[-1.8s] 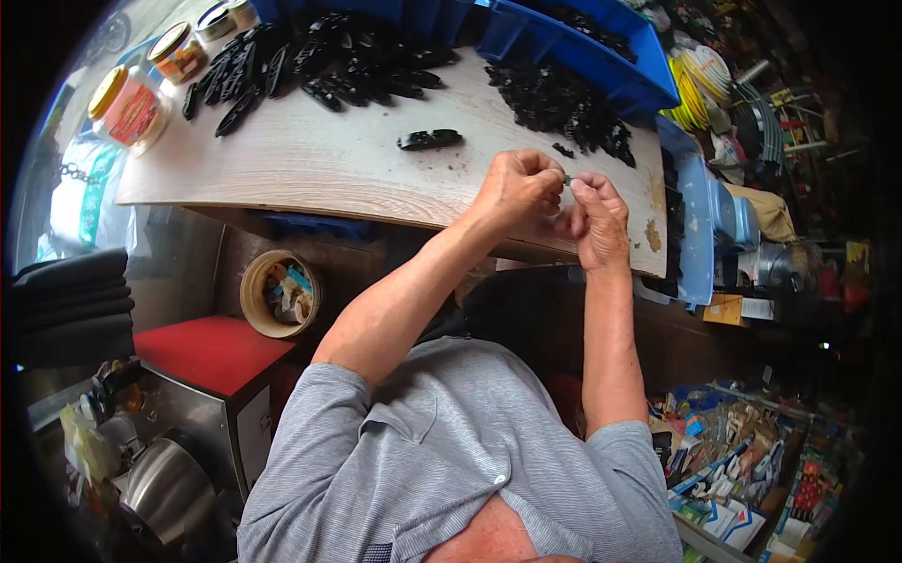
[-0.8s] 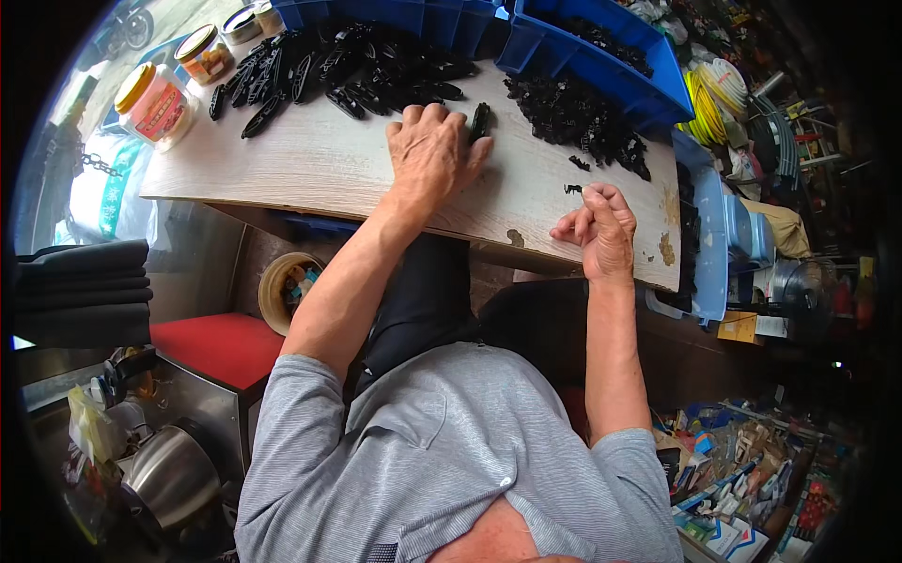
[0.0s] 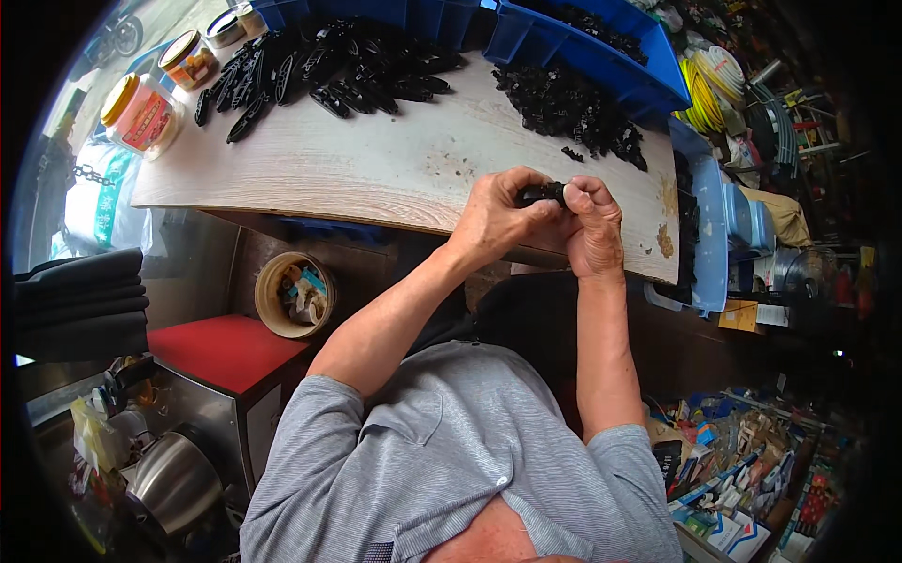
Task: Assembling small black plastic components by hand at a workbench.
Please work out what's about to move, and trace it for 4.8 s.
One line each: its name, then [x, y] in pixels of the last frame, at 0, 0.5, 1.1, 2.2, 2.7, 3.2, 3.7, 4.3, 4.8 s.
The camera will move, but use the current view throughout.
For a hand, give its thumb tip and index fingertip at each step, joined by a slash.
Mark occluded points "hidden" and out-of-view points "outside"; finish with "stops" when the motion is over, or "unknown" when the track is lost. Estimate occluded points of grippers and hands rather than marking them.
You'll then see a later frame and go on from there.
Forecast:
long black plastic housing: [538, 194] [543, 191] [563, 203] hidden hidden hidden hidden hidden hidden
long black plastic housing: hidden hidden hidden [418, 130] [418, 130] [418, 130] [421, 122] [499, 176] [520, 188]
small black plastic clip: [572, 153] [572, 153] [572, 153] [572, 152] [547, 178] [538, 169] [534, 173] [543, 177] [541, 185]
left hand: [553, 206]/[548, 190] [547, 183]/[543, 190] [471, 170]/[473, 145] [487, 187]/[488, 163] [540, 176]/[541, 163] [527, 158]/[528, 164] [415, 134]/[417, 115] [497, 185]/[497, 168] [537, 194]/[536, 182]
right hand: [571, 189]/[573, 182] [570, 184]/[568, 180] [584, 196]/[585, 219] [578, 158]/[580, 161] [557, 176]/[551, 186] [554, 171]/[546, 170] [552, 173]/[551, 172] [560, 180]/[557, 175] [550, 184]/[553, 176]

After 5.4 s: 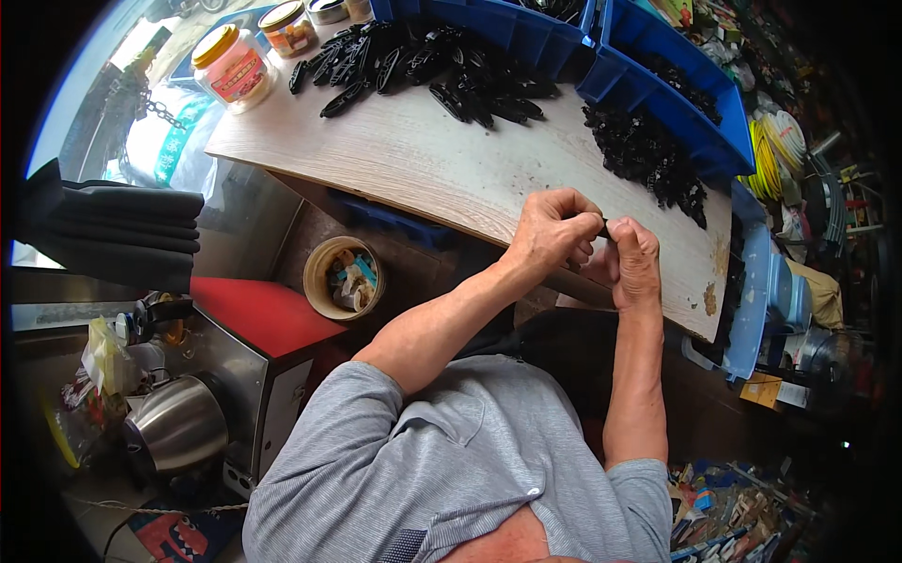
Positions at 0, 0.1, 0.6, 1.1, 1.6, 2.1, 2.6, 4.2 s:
long black plastic housing: [599, 228] [601, 229] [725, 240] hidden hidden hidden hidden hidden
long black plastic housing: hidden hidden hidden [512, 158] [531, 161] [523, 164] [523, 164] [616, 229]
small black plastic clip: hidden hidden hidden hidden [659, 202] [646, 222] [635, 223] hidden
left hand: [597, 218]/[596, 222] [600, 222]/[600, 225] [455, 130]/[451, 106] [504, 166]/[514, 156] [526, 168]/[529, 155] [626, 224]/[634, 205] [626, 215]/[625, 220] [615, 221]/[609, 224]
right hand: [614, 220]/[609, 238] [616, 221]/[614, 243] [734, 248]/[715, 256] [690, 219]/[688, 224] [658, 204]/[660, 209] [657, 224]/[651, 235] [648, 225]/[640, 221] [628, 227]/[630, 222]

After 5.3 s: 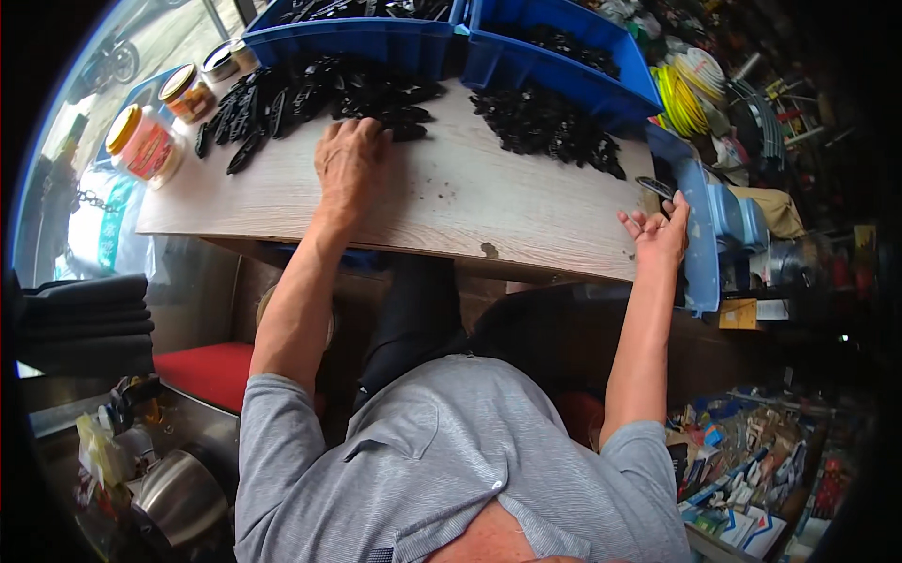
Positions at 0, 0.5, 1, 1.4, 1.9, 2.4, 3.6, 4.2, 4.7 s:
long black plastic housing: [399, 132] [401, 130] [429, 155] [429, 156] [426, 156] [426, 156] [445, 179] [517, 207] [523, 212]
small black plastic clip: hidden hidden [606, 164] [615, 177] [552, 192] [547, 195] [551, 203] [534, 200] hidden
left hand: [386, 134]/[376, 126] [402, 131]/[391, 126] [422, 165]/[422, 152] [433, 154]/[426, 143] [543, 182]/[542, 188] [534, 187]/[537, 190] [444, 183]/[439, 178] [528, 217]/[527, 206] [525, 199]/[523, 210]
right hand: [678, 192]/[661, 202] [619, 164]/[622, 177] [606, 155]/[607, 164] [617, 177]/[615, 183] [560, 203]/[558, 202] [553, 208]/[554, 200] [563, 204]/[564, 203] [549, 201]/[549, 194] [542, 198]/[543, 197]

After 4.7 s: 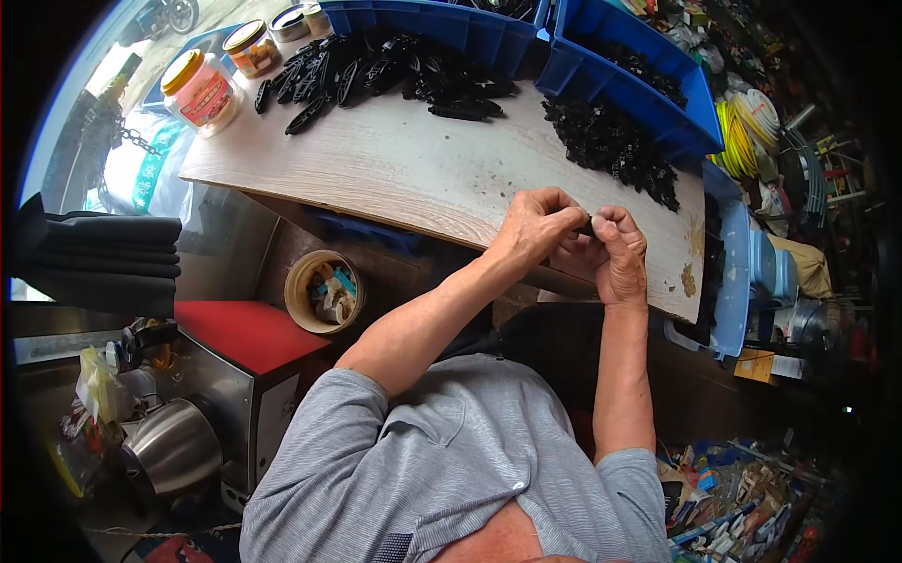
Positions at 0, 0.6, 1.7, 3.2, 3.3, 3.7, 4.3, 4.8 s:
long black plastic housing: [459, 113] [459, 113] [509, 153] [509, 159] [509, 159] [568, 214] [575, 215] [581, 222]
small black plastic clip: hidden hidden [666, 204] [589, 210] [589, 206] [588, 209] hidden hidden
left hand: [584, 211]/[579, 223] [554, 195]/[546, 172] [499, 172]/[515, 158] [500, 167]/[499, 142] [499, 170]/[500, 145] [574, 221]/[575, 207] [573, 202]/[569, 210] [566, 195]/[561, 188]
right hand: [600, 214]/[600, 213] [616, 222]/[613, 246] [666, 211]/[668, 213] [600, 213]/[599, 209] [601, 210]/[599, 207] [599, 211]/[599, 204] [592, 209]/[589, 207] [600, 217]/[602, 242]

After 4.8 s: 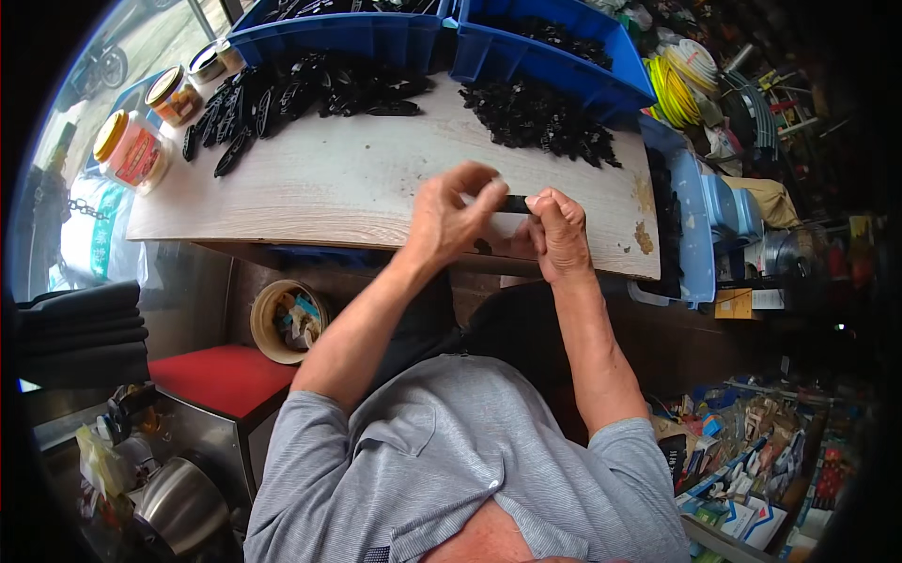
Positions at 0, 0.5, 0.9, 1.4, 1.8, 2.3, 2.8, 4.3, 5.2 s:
long black plastic housing: [393, 108] [420, 134] [427, 143] [422, 148] [422, 148] [422, 148] [426, 147] [514, 196] hidden
small black plastic clip: hidden hidden [612, 164] [613, 169] [539, 193] [528, 182] [525, 188] hidden hidden
left hand: [493, 181]/[488, 174] [418, 158]/[427, 133] [428, 169]/[434, 144] [451, 181]/[459, 165] [529, 196]/[533, 180] [517, 179]/[519, 186] [417, 161]/[412, 137] [502, 179]/[496, 173] [426, 164]/[435, 149]
right hand: [533, 195]/[541, 219] [650, 179]/[648, 180] [613, 167]/[618, 162] [615, 173]/[616, 176] [552, 187]/[549, 192] [545, 184]/[536, 182] [538, 186]/[537, 186] [535, 186]/[537, 211] [595, 166]/[599, 167]

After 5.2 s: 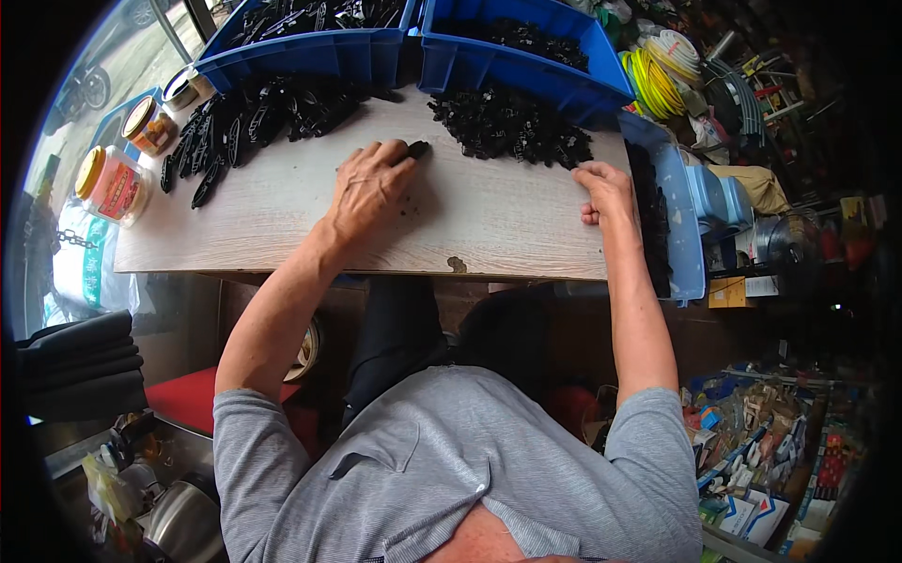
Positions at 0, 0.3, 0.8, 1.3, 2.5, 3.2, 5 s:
long black plastic housing: [409, 155] [412, 157] [408, 161] [408, 161] [468, 205] [491, 218] hidden
small black plastic clip: [572, 167] [577, 169] [539, 198] [524, 198] [505, 198] hidden hidden
left hand: [400, 180]/[408, 165] [414, 180]/[421, 165] [523, 202]/[525, 178] [514, 188]/[515, 194] [466, 213]/[463, 194] [492, 203]/[490, 210] [377, 146]/[385, 126]
right hand: [576, 170]/[580, 169] [581, 171]/[581, 171] [552, 197]/[549, 210] [539, 200]/[531, 198] [518, 200]/[514, 196] [513, 202]/[511, 199] [582, 169]/[584, 167]

